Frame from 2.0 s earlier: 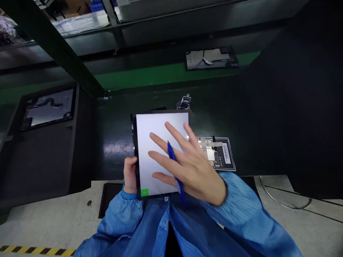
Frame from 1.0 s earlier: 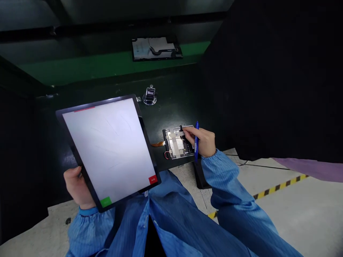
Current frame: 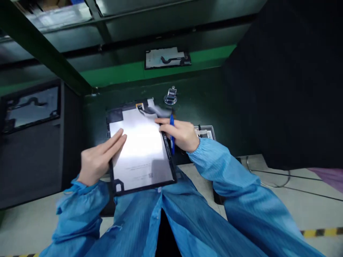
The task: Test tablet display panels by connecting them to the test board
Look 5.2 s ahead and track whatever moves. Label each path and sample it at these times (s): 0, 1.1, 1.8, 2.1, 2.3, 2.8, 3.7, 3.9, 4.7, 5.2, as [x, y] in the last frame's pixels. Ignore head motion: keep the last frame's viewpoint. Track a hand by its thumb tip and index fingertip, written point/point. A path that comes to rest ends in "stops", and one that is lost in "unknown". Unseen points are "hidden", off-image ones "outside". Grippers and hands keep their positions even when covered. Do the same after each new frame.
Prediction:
tablet display panel: [140, 148] [140, 146] [139, 145] [139, 145] [139, 145] [139, 145] [126, 130] [141, 65] [100, 70] [100, 70]
blue marker pen: [172, 133] [183, 145] [176, 148] [178, 148] [176, 148] [189, 135] [196, 93] [215, 86] [205, 96] [176, 137]
orange flex cable: hidden [168, 138] [163, 140] [163, 140] [162, 140] [171, 125] [173, 129] [173, 129] [173, 129] [156, 140]
right hand: [167, 128]/[158, 132] [167, 139]/[177, 137] [164, 142]/[170, 142] [163, 141]/[171, 141] [162, 143]/[169, 140] [172, 128]/[178, 126] [188, 87]/[187, 74] [210, 76]/[211, 62] [193, 91]/[190, 88] [168, 138]/[163, 128]

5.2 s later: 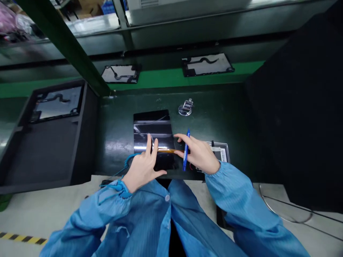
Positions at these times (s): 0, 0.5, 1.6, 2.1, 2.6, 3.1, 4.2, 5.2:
tablet display panel: [154, 139] [154, 139] [154, 139] [145, 136] [149, 140] [154, 144] stops
blue marker pen: [186, 150] [213, 154] [219, 156] [218, 158] [227, 160] [208, 162] [199, 163] [193, 164]
orange flex cable: [167, 151] [196, 132] [197, 133] [196, 136] [197, 146] [178, 148] [178, 148] [175, 150]
left hand: [162, 169]/[156, 140] [168, 169]/[162, 143] [115, 191]/[112, 198] [160, 174]/[149, 147] unknown
right hand: [177, 149]/[174, 138] [195, 140]/[195, 143] [199, 141]/[202, 145] [196, 143]/[200, 146] [206, 139]/[205, 144] [188, 147]/[187, 149] [180, 150]/[179, 152] [173, 151]/[175, 155]

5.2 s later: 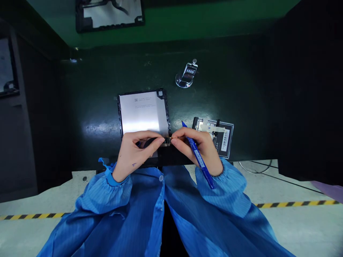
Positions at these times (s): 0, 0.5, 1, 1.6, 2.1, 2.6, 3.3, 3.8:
tablet display panel: [144, 127] [144, 127] [144, 127] [144, 127] [144, 127] [145, 127] [144, 136] [115, 103]
blue marker pen: [197, 155] [196, 156] [194, 157] [187, 155] [173, 172] [166, 171] [164, 186] [233, 182]
orange flex cable: [173, 138] [172, 140] [171, 142] [168, 140] [174, 128] stops
left hand: [164, 139]/[164, 143] [166, 140]/[166, 145] [166, 143]/[166, 146] [160, 142]/[161, 143] [125, 174]/[130, 190] [128, 161]/[136, 178] unknown
right hand: [170, 139]/[172, 144] [170, 141]/[172, 146] [169, 143]/[172, 147] [166, 142]/[167, 143] [142, 156]/[154, 162] [143, 154]/[150, 165] [153, 176]/[138, 175] [206, 169]/[199, 148]

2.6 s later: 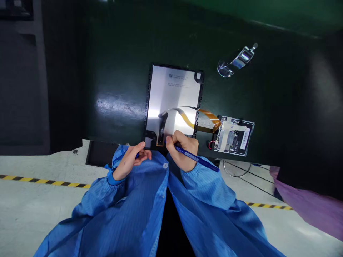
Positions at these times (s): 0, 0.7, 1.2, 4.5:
tablet display panel: [174, 109] [185, 116] [160, 67] hidden
blue marker pen: [194, 158] [205, 172] [278, 180] [285, 121]
right hand: [168, 136]/[175, 149] [183, 160]/[185, 155] [250, 163]/[243, 141] [283, 94]/[274, 84]

